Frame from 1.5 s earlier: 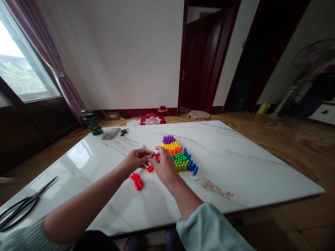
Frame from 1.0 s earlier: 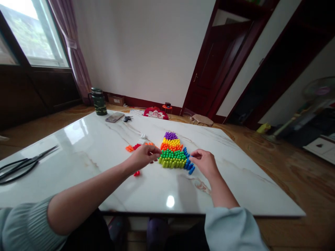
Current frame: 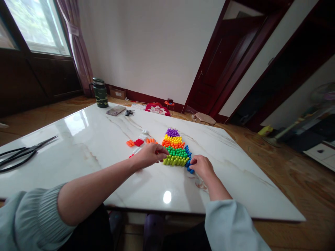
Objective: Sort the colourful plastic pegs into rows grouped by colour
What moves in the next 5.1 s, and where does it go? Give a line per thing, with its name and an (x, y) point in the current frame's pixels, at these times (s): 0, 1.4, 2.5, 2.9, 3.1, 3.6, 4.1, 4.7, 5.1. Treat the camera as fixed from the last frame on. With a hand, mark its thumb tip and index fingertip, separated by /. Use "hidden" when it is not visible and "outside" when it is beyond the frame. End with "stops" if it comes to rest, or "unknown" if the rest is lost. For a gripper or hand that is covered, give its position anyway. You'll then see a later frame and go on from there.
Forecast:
red peg piece: hidden (146, 160) (171, 161) (168, 164) (167, 165) (170, 164) stops
red peg piece: hidden (139, 164) (143, 153) (146, 153) (148, 153) (163, 156) (168, 153) (176, 165) (174, 165)
red peg piece: hidden (131, 161) hidden hidden (139, 162) (155, 163) (160, 161) (155, 160) (155, 160)
left hand: (168, 156)/(168, 157) (135, 166)/(133, 160) (144, 156)/(139, 158) unknown
right hand: (193, 166)/(191, 164) (149, 162)/(147, 158) (175, 161)/(172, 159) (172, 165)/(168, 164) (172, 163)/(170, 162) (161, 160)/(159, 151) (168, 153)/(168, 152) (180, 166)/(177, 165) (178, 166)/(175, 165)

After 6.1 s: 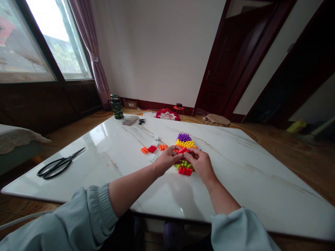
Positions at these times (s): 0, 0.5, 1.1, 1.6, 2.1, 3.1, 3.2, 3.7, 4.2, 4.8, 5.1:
red peg piece: (182, 151) (200, 168) (194, 171) stops
dark red peg piece: (152, 149) (152, 149) (152, 149) (154, 149) (155, 150) (158, 150) (160, 151) (171, 164) (176, 168) stops
left hand: (188, 153)/(182, 152) (169, 170)/(173, 168) (165, 167)/(169, 166) (153, 153)/(157, 150) (157, 155)/(161, 150) (159, 146)/(159, 148) (160, 149)/(161, 151) (170, 168)/(170, 167) (171, 168)/(173, 167) (159, 154)/(161, 153) (145, 149)/(148, 149)
right hand: (183, 153)/(183, 151) (202, 170)/(200, 169) (198, 169)/(195, 166) (164, 165)/(163, 163) (157, 173)/(157, 171) (155, 188)/(155, 181) (154, 196)/(154, 189) (173, 171)/(172, 168) (185, 157)/(184, 157) (189, 155)/(187, 156) (194, 150)/(192, 151)

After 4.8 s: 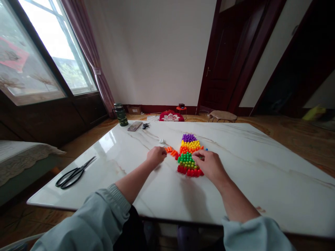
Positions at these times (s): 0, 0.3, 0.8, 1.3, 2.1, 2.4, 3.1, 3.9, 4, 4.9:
dark red peg piece: (177, 156) (177, 156) (176, 158) (168, 166) (162, 168) (166, 166) (184, 169) (181, 171) (181, 171) (186, 173)
left hand: (164, 157)/(166, 156) (151, 153)/(153, 153) (170, 164)/(180, 151) (166, 168)/(168, 168) (165, 176)/(161, 170) (166, 170)/(168, 169) (181, 174)/(182, 169) (180, 176)/(182, 169) (180, 175)/(182, 169) (185, 179)/(186, 172)
right hand: (193, 157)/(192, 157) (198, 151)/(197, 151) (196, 154)/(194, 155) (196, 162)/(195, 163) (201, 154)/(199, 155) (201, 158)/(199, 157) (185, 170)/(185, 171) (191, 171)/(188, 169) (191, 171)/(188, 170) (191, 167)/(189, 170)

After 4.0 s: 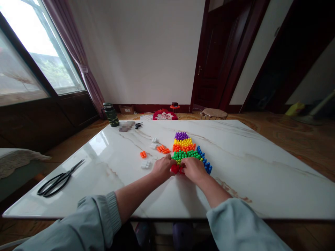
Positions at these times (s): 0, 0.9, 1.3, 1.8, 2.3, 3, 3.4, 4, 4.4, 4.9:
dark red peg piece: (174, 169) (179, 171) (181, 170) (182, 170) (179, 170) (182, 171) stops
orange peg piece: (166, 151) (166, 151) (166, 151) (166, 151) (166, 151) (167, 150) (168, 157) (171, 166) (168, 174) (166, 180)
orange peg piece: (161, 148) (161, 148) (161, 148) (161, 148) (161, 148) (163, 148) (163, 154) (165, 168) (163, 168) (160, 169)
left hand: (174, 173)/(175, 167) (179, 177)/(179, 170) (181, 176)/(178, 162) (182, 176)/(179, 163) (159, 154)/(158, 149) (169, 157)/(169, 146) (167, 160)/(169, 155) (167, 168)/(167, 167) (164, 168)/(165, 168) (162, 170)/(165, 165)
right hand: (184, 168)/(182, 168) (184, 165)/(183, 167) (190, 162)/(190, 162) (194, 178)/(193, 177) (184, 173)/(184, 175) (166, 184)/(167, 178) (169, 190)/(163, 186) (167, 188)/(164, 188) (170, 186)/(166, 188) (168, 181)/(166, 176)

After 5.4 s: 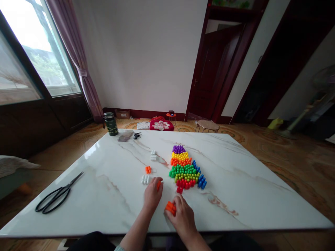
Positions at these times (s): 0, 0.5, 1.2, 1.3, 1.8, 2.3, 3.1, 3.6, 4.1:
orange peg piece: (171, 208) (173, 201) (178, 201) (180, 201) (194, 162) (193, 160) (190, 160) stops
orange peg piece: (159, 185) (159, 184) (165, 182) (165, 182) (165, 182) hidden hidden (165, 182) (164, 181)
right hand: (172, 207)/(173, 205) (172, 202)/(173, 196) (177, 199)/(177, 199) (178, 198)/(181, 204) (197, 162)/(196, 160) (194, 160)/(193, 159) (191, 160)/(191, 159) (179, 183)/(177, 180) (174, 186)/(170, 183)

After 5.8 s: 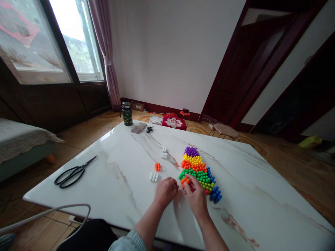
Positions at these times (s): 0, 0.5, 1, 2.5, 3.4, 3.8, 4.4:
orange peg piece: (185, 181) (182, 165) (181, 166) (189, 165) stops
left hand: (175, 187)/(177, 187) (176, 187)/(176, 187) (175, 187)/(176, 186) (176, 171)/(180, 170) (190, 160)/(192, 159) (187, 152)/(189, 148) (186, 164)/(189, 158)
right hand: (186, 181)/(185, 175) (182, 166)/(181, 163) (181, 167)/(181, 165) (188, 210)/(189, 214) stops

